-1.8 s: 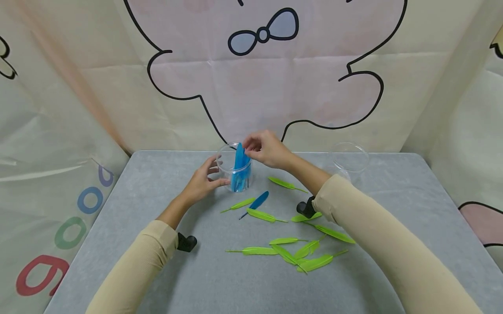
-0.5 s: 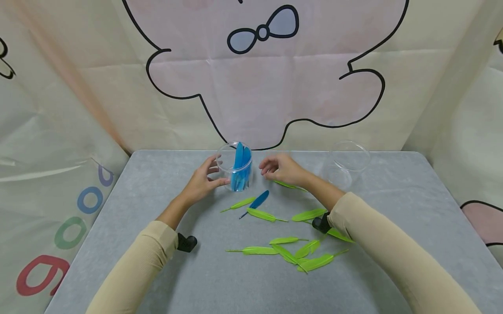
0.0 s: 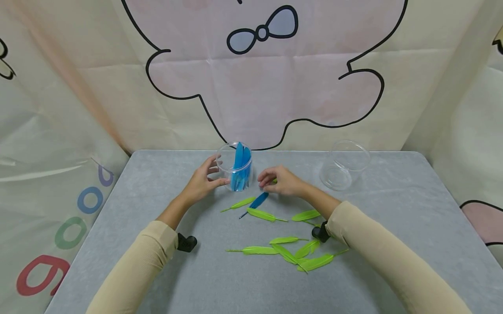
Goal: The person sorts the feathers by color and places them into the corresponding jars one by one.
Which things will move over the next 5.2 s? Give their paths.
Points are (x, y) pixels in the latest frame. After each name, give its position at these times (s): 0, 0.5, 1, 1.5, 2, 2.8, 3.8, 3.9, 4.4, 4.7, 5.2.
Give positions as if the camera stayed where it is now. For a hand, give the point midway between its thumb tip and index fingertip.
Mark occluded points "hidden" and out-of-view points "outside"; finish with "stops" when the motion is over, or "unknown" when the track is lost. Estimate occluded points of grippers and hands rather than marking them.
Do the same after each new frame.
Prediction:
blue feather: (257, 202) (257, 203) (258, 202) (257, 202) (257, 203) (257, 185) (264, 151) (264, 148) (261, 141) (254, 143) (247, 151)
right hand: (264, 186) (264, 192) (265, 195) (265, 195) (265, 195) (268, 175) (273, 137) (272, 134) (269, 125) (263, 127) (252, 136)

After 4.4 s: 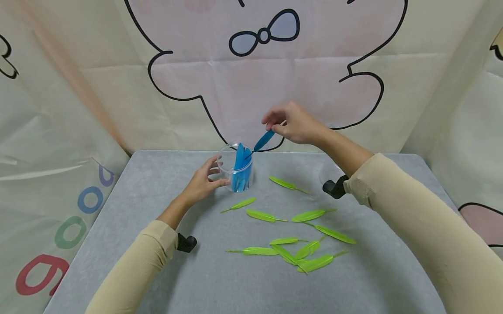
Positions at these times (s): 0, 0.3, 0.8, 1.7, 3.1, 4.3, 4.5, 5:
blue feather: (263, 141) (256, 144) (248, 152) (242, 168) hidden hidden hidden hidden
right hand: (270, 126) (264, 128) (253, 137) (242, 154) (340, 132) (358, 158) (357, 159) (350, 166)

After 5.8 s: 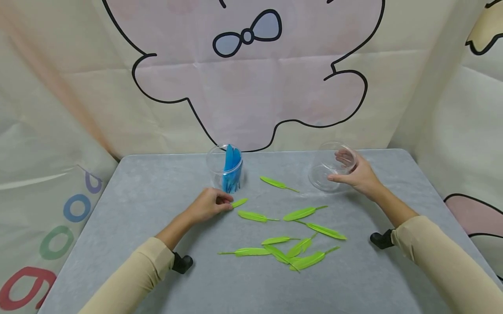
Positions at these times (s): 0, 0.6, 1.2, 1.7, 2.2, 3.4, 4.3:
small green feather: (236, 204) (237, 204) (239, 203) (250, 189) (272, 181) (313, 141) (329, 145)
left hand: (236, 206) (237, 206) (241, 206) (253, 194) (275, 187) (318, 146) (334, 147)

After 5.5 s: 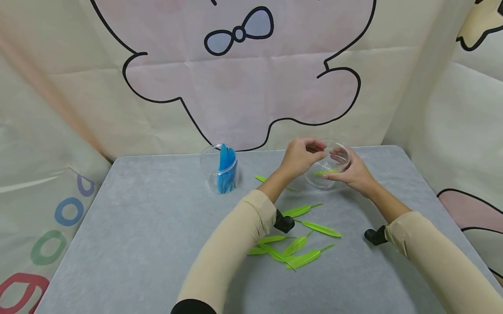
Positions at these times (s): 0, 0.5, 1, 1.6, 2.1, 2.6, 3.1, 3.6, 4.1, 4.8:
green feather: (272, 183) (272, 183) (272, 183) (274, 184) (274, 185) (275, 186) (275, 183) (282, 173) (296, 153) (316, 136)
left hand: (331, 151) (299, 161) (281, 174) (277, 179) (277, 183) (278, 183) (282, 178) (287, 170) (298, 152) (321, 134)

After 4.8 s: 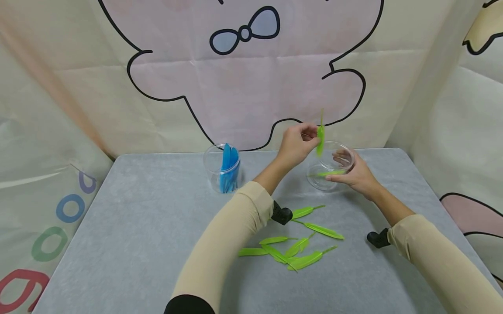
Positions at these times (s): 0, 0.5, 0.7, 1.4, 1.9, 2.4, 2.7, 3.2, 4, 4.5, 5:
green feather: (321, 137) (327, 141) (327, 143) (326, 149) (323, 174) stops
left hand: (325, 136) (331, 141) (330, 144) (330, 149) (334, 148) (310, 171) (288, 190) (268, 214) (263, 217) (264, 216) (268, 211)

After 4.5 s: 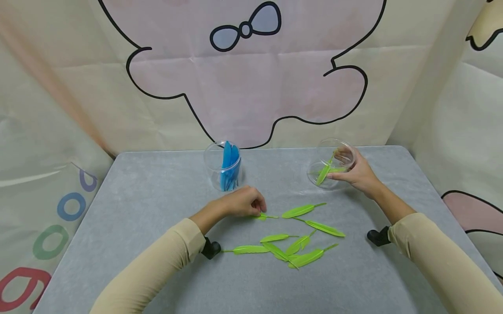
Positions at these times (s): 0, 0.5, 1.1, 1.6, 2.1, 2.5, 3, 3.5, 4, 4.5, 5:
green feather: (259, 215) (262, 212) (270, 204) (281, 193) (297, 179) (311, 162) (329, 150) (336, 144) (337, 143) (335, 147) (334, 141)
left hand: (265, 215) (270, 210) (282, 199) (292, 187) (308, 170) (319, 153) (336, 140) (343, 133) (345, 132) (341, 139) (340, 131)

